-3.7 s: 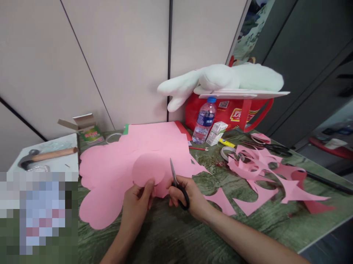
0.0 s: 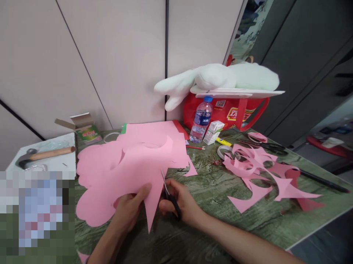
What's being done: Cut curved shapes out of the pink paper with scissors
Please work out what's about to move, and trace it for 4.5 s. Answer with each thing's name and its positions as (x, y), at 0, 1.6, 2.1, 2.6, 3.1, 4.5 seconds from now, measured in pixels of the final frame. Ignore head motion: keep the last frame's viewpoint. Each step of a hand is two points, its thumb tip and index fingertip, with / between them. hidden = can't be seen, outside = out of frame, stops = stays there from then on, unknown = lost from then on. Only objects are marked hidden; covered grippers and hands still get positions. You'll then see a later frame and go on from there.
black-handled scissors: (168, 195) (174, 193) stops
right hand: (159, 204)/(161, 193) (164, 205)/(158, 183) (163, 204)/(161, 186) (164, 205)/(161, 183) (163, 205)/(161, 188) (160, 204)/(165, 196)

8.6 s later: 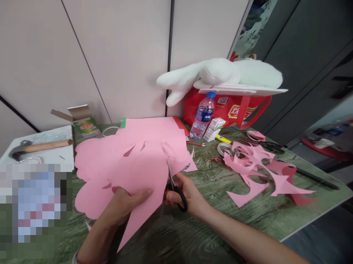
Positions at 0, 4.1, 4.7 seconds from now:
right hand: (162, 197)/(163, 182) (164, 188)/(167, 188) (165, 186)/(169, 188)

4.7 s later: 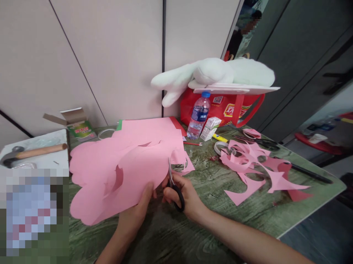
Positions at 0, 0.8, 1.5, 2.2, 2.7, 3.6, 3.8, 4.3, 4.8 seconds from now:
black-handled scissors: (173, 185) (170, 193) (172, 191) (172, 189) (172, 189) (172, 188) (172, 188) (173, 185) (173, 185)
left hand: (149, 184)/(150, 199) (149, 180)/(147, 187) (153, 185)/(151, 185) (153, 185)/(153, 190) (151, 183)/(152, 193) (149, 181)/(149, 190) stops
right hand: (160, 189)/(166, 191) (158, 197)/(161, 197) (162, 196)/(164, 190) (160, 196)/(162, 191) (159, 195)/(163, 191) (159, 194)/(164, 194) (159, 193)/(163, 191) (160, 193)/(163, 188) (161, 191)/(165, 188)

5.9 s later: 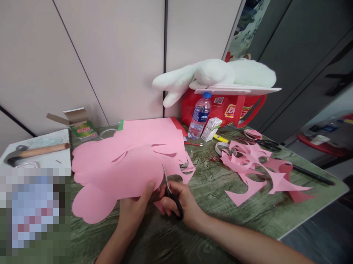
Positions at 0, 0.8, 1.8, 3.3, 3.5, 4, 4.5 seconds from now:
left hand: (151, 180)/(150, 187) (154, 183)/(151, 182) (151, 179)/(150, 182) (158, 185)/(157, 182) (157, 183)/(156, 181) (155, 183)/(155, 184) (153, 181)/(154, 186)

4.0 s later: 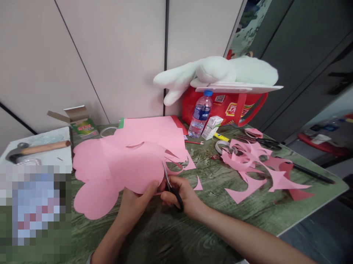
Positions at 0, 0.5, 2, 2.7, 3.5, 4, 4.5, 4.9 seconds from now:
black-handled scissors: (170, 188) (170, 188) (175, 181) (174, 183) (170, 191) (177, 195) (171, 190) (170, 189)
pink paper sheet with curved cuts: (138, 166) (137, 165) (154, 161) (151, 161) (145, 168) (146, 170) (144, 168) (142, 166)
left hand: (156, 180)/(155, 181) (154, 178)/(154, 183) (102, 166)/(98, 181) (117, 165)/(120, 173) (147, 172)/(151, 171) (168, 192)/(166, 191) (155, 175)/(156, 177) (155, 176)/(157, 192)
right hand: (159, 196)/(163, 193) (158, 196)/(163, 196) (163, 184)/(168, 186) (160, 185)/(167, 187) (158, 199)/(162, 194) (159, 192)/(162, 186) (158, 197)/(162, 191) (157, 200)/(162, 190)

